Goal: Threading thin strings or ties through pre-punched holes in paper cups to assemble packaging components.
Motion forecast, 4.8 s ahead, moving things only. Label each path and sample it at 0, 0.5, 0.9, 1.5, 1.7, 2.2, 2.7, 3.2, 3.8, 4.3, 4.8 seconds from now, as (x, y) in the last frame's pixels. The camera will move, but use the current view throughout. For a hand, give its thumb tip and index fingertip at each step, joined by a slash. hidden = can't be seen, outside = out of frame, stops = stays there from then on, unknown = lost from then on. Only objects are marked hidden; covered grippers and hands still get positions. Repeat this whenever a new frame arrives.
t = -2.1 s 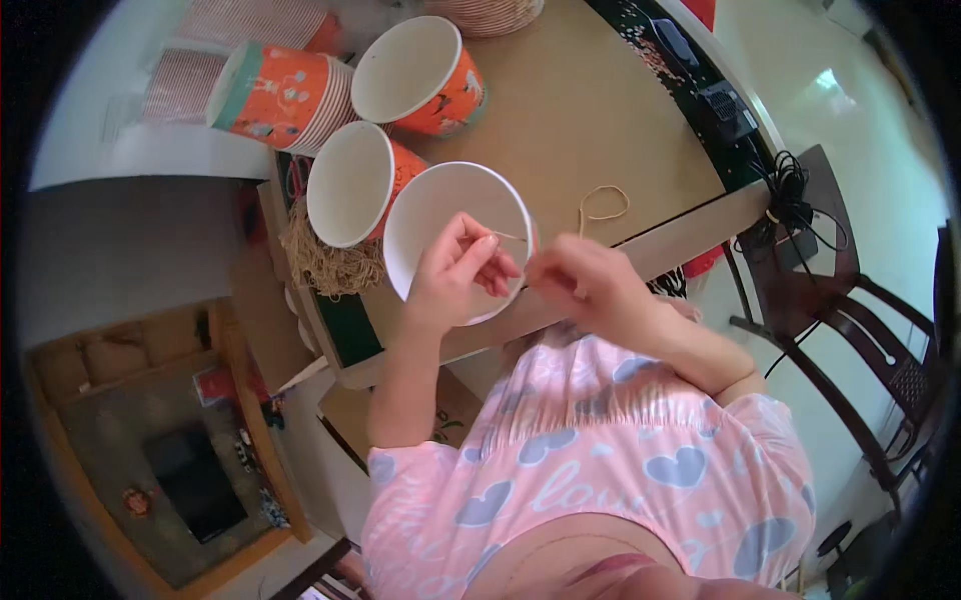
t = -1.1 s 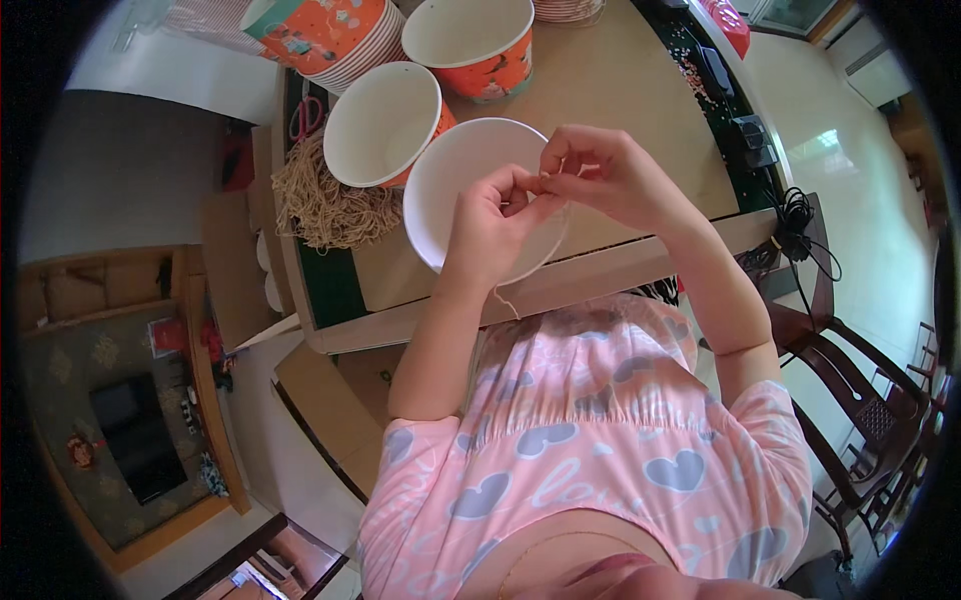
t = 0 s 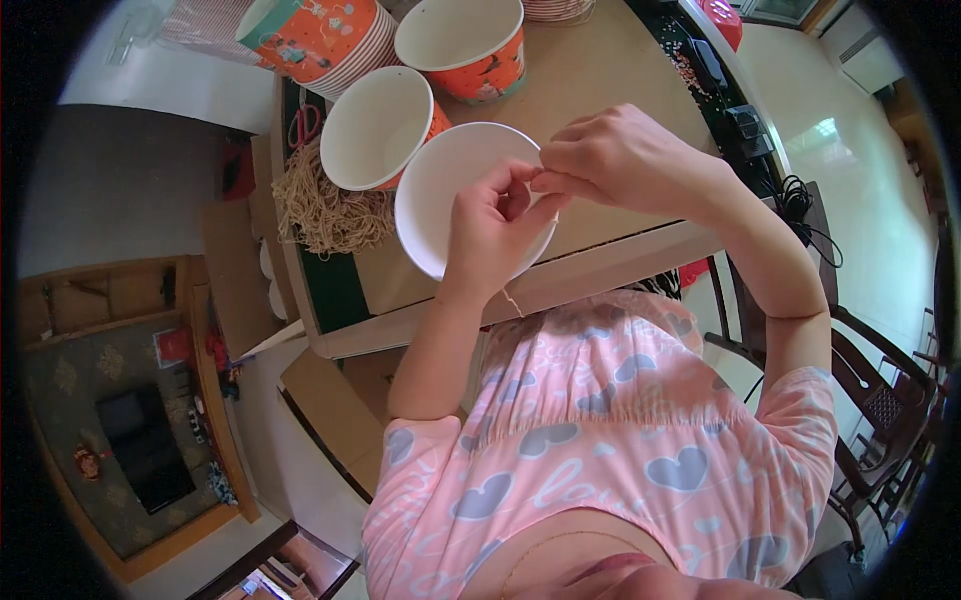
orange paper cup with white interior: (475, 201) (471, 201) (469, 203) (465, 199) stops
thin beige string: (510, 297) (509, 264) (506, 267) (499, 284) (502, 285) (512, 261) (507, 263) (495, 268) (493, 279) (484, 288) (471, 215)
left hand: (560, 195)/(551, 193) (541, 181)/(541, 180) (541, 191)/(536, 186) (512, 210)/(527, 195) (517, 211)/(524, 202) (506, 180)/(512, 193) (507, 188)/(517, 190) (509, 194)/(516, 192) (497, 194)/(499, 190) (483, 205)/(481, 201) (491, 197)/(488, 190)
right hand: (548, 187)/(578, 169) (567, 169)/(539, 162) (551, 177)/(550, 162) (530, 176)/(527, 169) (535, 177)/(534, 171) (535, 199)/(533, 188) (534, 201)/(532, 182) (534, 198)/(534, 188) (524, 204)/(528, 178) (515, 209)/(521, 199) (510, 208)/(514, 198)

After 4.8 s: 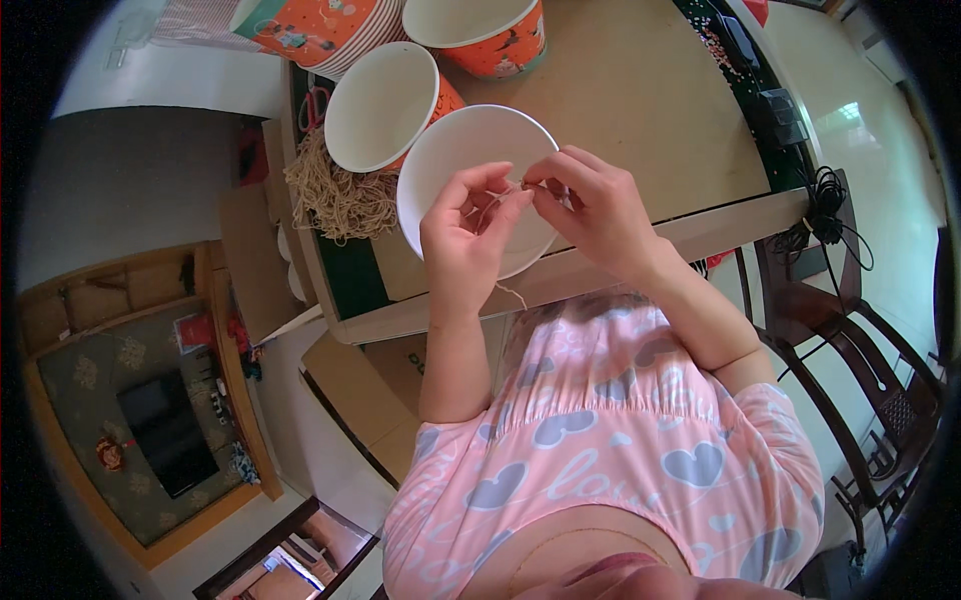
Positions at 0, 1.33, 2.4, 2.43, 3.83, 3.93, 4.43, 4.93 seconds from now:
orange paper cup with white interior: (479, 187) (481, 195) (486, 195) (485, 195) (481, 185) (484, 186) (568, 197) (569, 189)
thin beige string: (493, 202) (526, 287) (533, 242) (533, 242) (566, 229) (552, 213) (442, 131) (524, 105)
left hand: (514, 184)/(510, 175) (521, 168)/(516, 166) (551, 150)/(556, 160) (549, 150)/(555, 159) (519, 126)/(531, 140) (497, 120)/(513, 133) (413, 138)/(405, 133) (508, 93)/(506, 95)
right hand: (534, 195)/(539, 183) (545, 176)/(543, 162) (574, 174)/(567, 152) (574, 172)/(567, 151) (569, 180)/(577, 140) (568, 173)/(576, 131) (564, 110)/(550, 101) (565, 105)/(549, 93)

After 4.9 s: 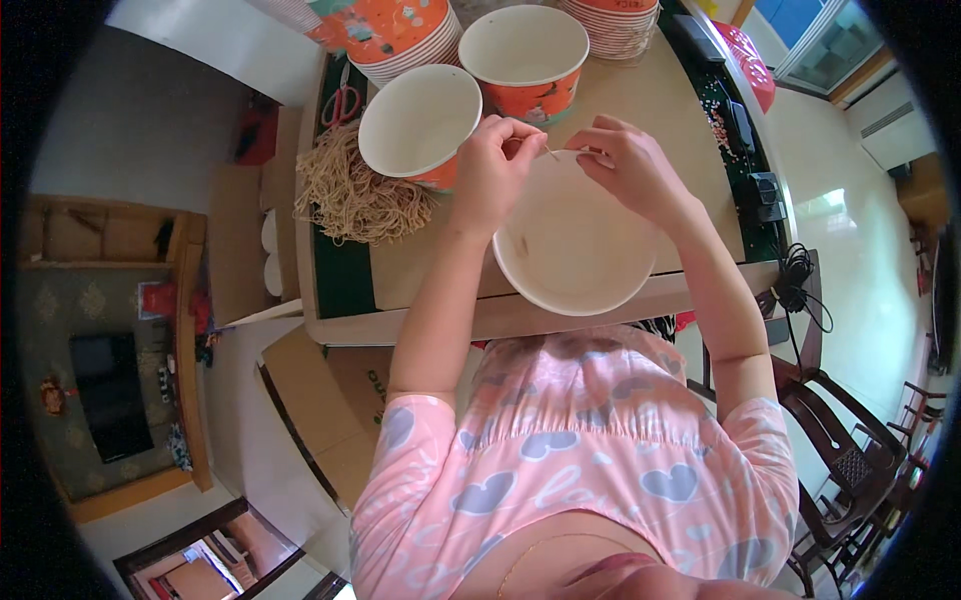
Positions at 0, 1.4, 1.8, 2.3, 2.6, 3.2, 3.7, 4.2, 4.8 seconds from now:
orange paper cup with white interior: (575, 232) (580, 198) (575, 179) stops
thin beige string: (551, 151) (452, 186) (499, 265) (511, 220) stops
left hand: (540, 138)/(537, 139) (436, 197)/(447, 180) (478, 264)/(486, 216) (525, 284)/(533, 261) (587, 279)/(593, 240) (585, 250)/(587, 265) (593, 261)/(584, 299) (596, 280)/(586, 295) (603, 275)/(595, 297)
right hand: (586, 159)/(574, 146) (568, 129)/(557, 109) (546, 336)/(538, 319) (675, 241)/(672, 223) (635, 292)/(648, 207) (617, 282)/(621, 278) (610, 296)/(614, 287) (611, 295)/(613, 284) (613, 288)/(616, 277)

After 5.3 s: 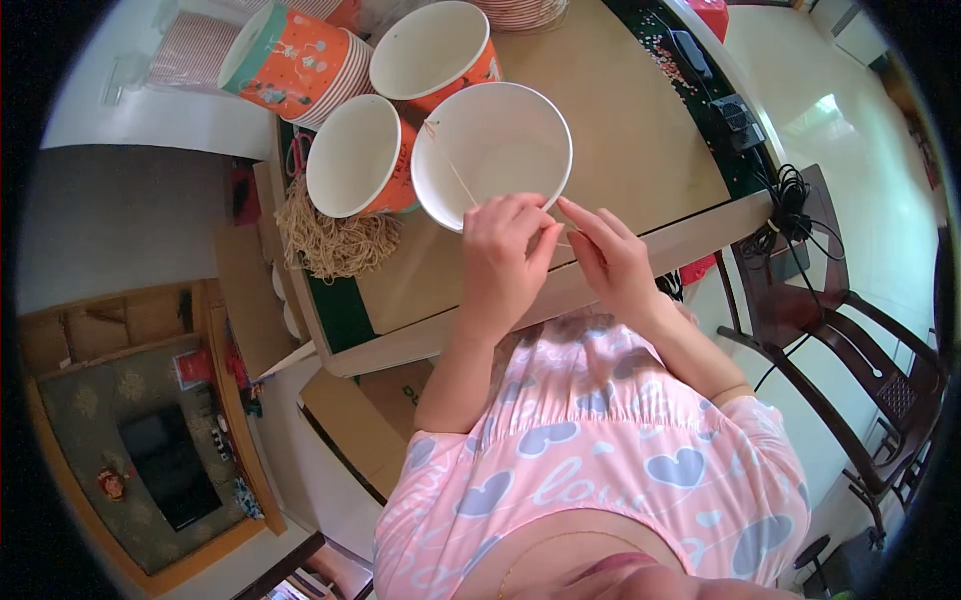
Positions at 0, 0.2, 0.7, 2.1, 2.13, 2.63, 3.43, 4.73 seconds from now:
orange paper cup with white interior: (491, 157) (489, 151) (482, 155) (478, 158) (478, 158) (478, 158) (477, 156) (466, 169)
thin beige string: (471, 198) (467, 188) (462, 187) (477, 211) (477, 210) (476, 209) (528, 236) (526, 243)
left hand: (556, 231)/(547, 226) (554, 215)/(543, 215) (549, 217)/(542, 215) (557, 257)/(554, 250) (557, 257)/(555, 249) (547, 251)/(547, 245) (525, 187)/(531, 174) (519, 232)/(515, 204)
right hand: (576, 239)/(565, 202) (571, 236)/(556, 197) (574, 227)/(568, 204) (613, 213)/(617, 183) (600, 229)/(599, 198) (573, 258)/(569, 244) (557, 199)/(560, 192) (545, 179)/(547, 171)

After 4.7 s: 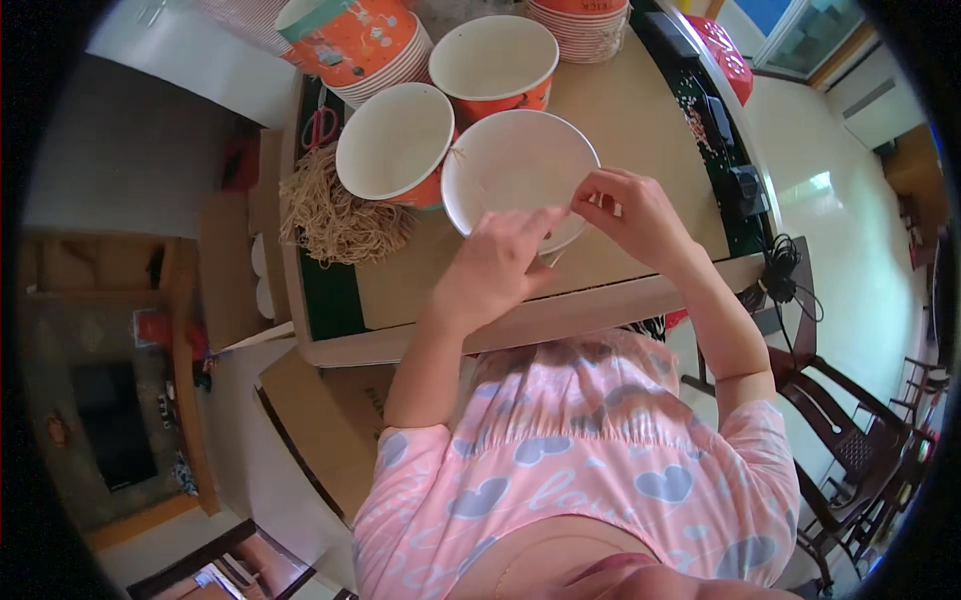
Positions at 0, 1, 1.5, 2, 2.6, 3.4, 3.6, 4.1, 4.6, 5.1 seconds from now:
thin beige string: (553, 262) (485, 216) (490, 204) (496, 195) (501, 199) (494, 201) (581, 214) (577, 213) (495, 188) (471, 173)
left hand: (549, 250)/(554, 224) (579, 244)/(573, 234) (590, 238)/(586, 232) (590, 235)/(585, 232) (597, 232)/(588, 229) (579, 239)/(575, 231) (571, 237)/(567, 232) (566, 226)/(573, 220) (576, 220)/(568, 213) (559, 230)/(566, 225)
right hand: (583, 207)/(586, 200) (588, 238)/(584, 232) (602, 229)/(596, 225) (613, 224)/(608, 212) (613, 217)/(616, 204) (601, 197)/(600, 192) (593, 191)/(595, 191) (582, 188)/(592, 190) (581, 203)/(579, 203) (579, 203)/(583, 200)

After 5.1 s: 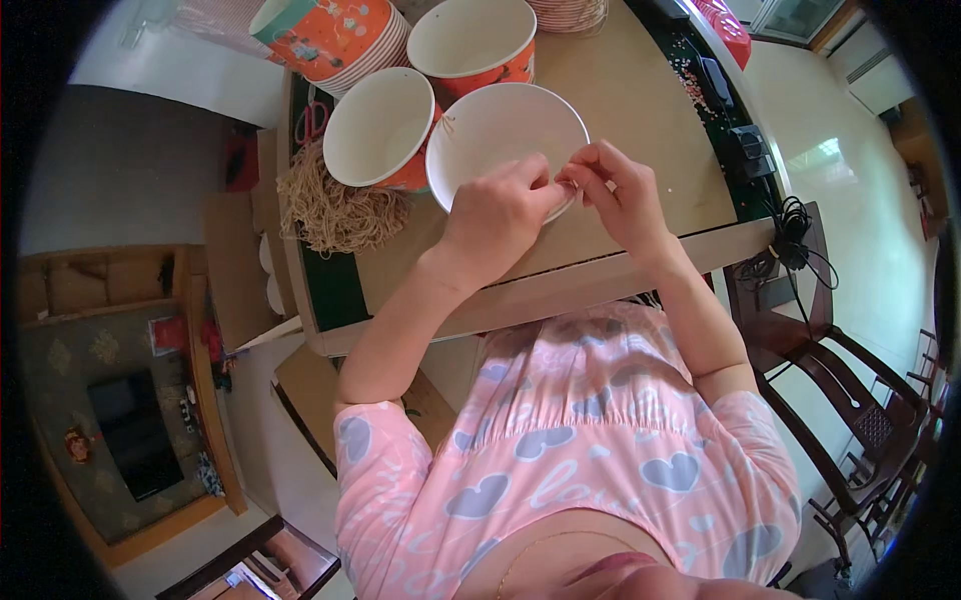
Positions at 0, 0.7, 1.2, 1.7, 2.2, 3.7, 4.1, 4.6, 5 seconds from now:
orange paper cup with white interior: (508, 151) (505, 163) (504, 177) stops
thin beige string: (455, 150) (449, 169) (570, 186) (550, 175) (548, 174) (550, 183) (546, 184) (529, 187) (530, 190)
left hand: (550, 201)/(557, 196) (550, 192)/(549, 190) (556, 198)/(552, 186) (544, 160)/(549, 176) (551, 181)/(552, 179) (541, 186)/(542, 186) (537, 189)/(537, 188) (523, 193)/(522, 174) (532, 200)/(532, 175)
right hand: (569, 172)/(574, 169) (572, 161)/(577, 156) (565, 175)/(568, 168) (567, 188)/(559, 174) (569, 190)/(559, 176) (570, 192)/(571, 174) (560, 197)/(556, 175) stops

